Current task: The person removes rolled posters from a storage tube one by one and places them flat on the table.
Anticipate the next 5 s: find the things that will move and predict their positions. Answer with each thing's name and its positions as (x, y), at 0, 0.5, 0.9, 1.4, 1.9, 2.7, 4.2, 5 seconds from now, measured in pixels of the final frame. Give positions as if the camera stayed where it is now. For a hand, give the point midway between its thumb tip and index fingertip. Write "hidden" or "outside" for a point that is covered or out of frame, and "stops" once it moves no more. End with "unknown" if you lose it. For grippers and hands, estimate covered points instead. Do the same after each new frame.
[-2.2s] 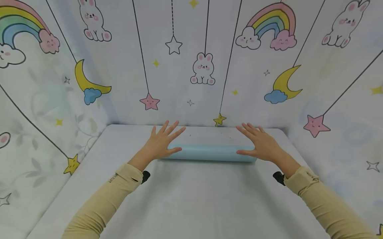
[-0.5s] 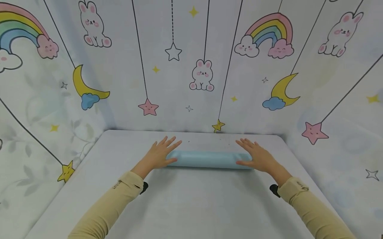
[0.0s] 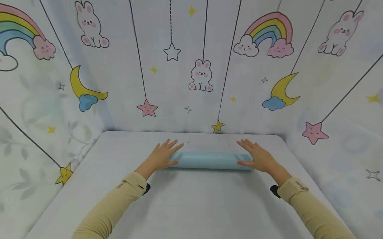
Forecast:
right hand: (239, 153) (238, 155) (239, 156) (240, 157) (237, 159) (240, 162) (239, 163) (241, 168)

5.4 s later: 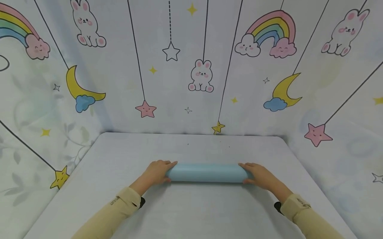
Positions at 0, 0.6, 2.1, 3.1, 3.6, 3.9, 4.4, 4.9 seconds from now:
light blue storage tube: (206, 173) (208, 178) stops
left hand: (175, 173) (175, 179) (175, 180) (175, 180) (174, 180) (169, 178) (156, 174) (153, 176)
right hand: (243, 174) (245, 180) (223, 182) (200, 181) stops

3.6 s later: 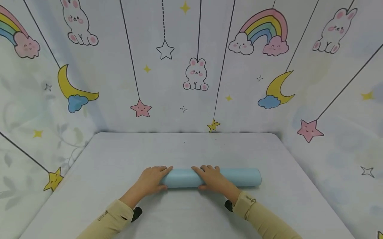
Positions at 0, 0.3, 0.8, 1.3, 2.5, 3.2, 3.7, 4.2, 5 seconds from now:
light blue storage tube: (203, 178) (203, 178) (203, 178) (203, 178) (203, 178) (210, 178) (217, 178) (223, 179) (235, 179)
rolled white poster: hidden hidden hidden hidden hidden (149, 179) (152, 178) (155, 178) (160, 179)
left hand: (170, 179) (166, 177) (152, 173) (149, 175) (148, 175) (152, 177) (153, 179) (153, 178) (150, 179)
right hand: (196, 179) (197, 179) (196, 179) (196, 179) (197, 179) (203, 179) (209, 180) (215, 180) (226, 181)

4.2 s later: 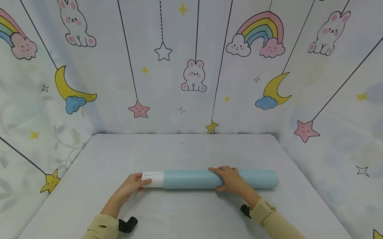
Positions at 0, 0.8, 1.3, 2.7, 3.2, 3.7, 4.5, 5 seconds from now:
light blue storage tube: (221, 179) (233, 179) (238, 180) (246, 180) (247, 180) (247, 180) (250, 181) (256, 179)
rolled white poster: (153, 179) (158, 179) (160, 180) stops
left hand: (151, 179) (148, 180) (146, 179) (143, 171) (174, 176) (177, 180) (177, 181) (173, 181)
right hand: (214, 180) (224, 181) (230, 181) (238, 181) (238, 181) (238, 181) (243, 181) (248, 179)

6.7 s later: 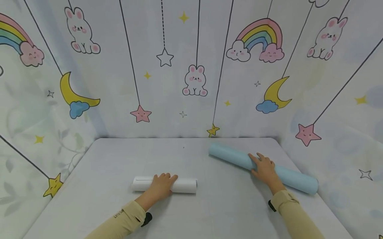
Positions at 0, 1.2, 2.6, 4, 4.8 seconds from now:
light blue storage tube: (263, 167) (268, 161) stops
rolled white poster: (165, 185) (165, 185) (165, 185) (168, 185) (174, 184)
left hand: (175, 186) (175, 187) (175, 187) (178, 187) (184, 186)
right hand: (253, 163) (259, 155) (264, 156) (236, 161) (218, 169)

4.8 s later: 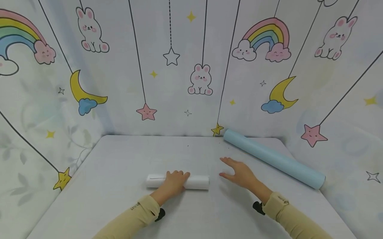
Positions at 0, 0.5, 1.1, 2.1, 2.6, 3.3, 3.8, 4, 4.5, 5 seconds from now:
rolled white poster: (178, 181) (182, 181) (189, 181) (192, 180) (194, 179) (194, 181) (194, 182) stops
left hand: (188, 183) (192, 183) (198, 183) (195, 181) (183, 179) (182, 181) (184, 184) (184, 186) (187, 189) (194, 190)
right hand: (222, 167) (213, 175) (208, 180) (210, 183) (213, 182) (214, 180) (215, 179) (214, 177) (213, 170) (205, 172)

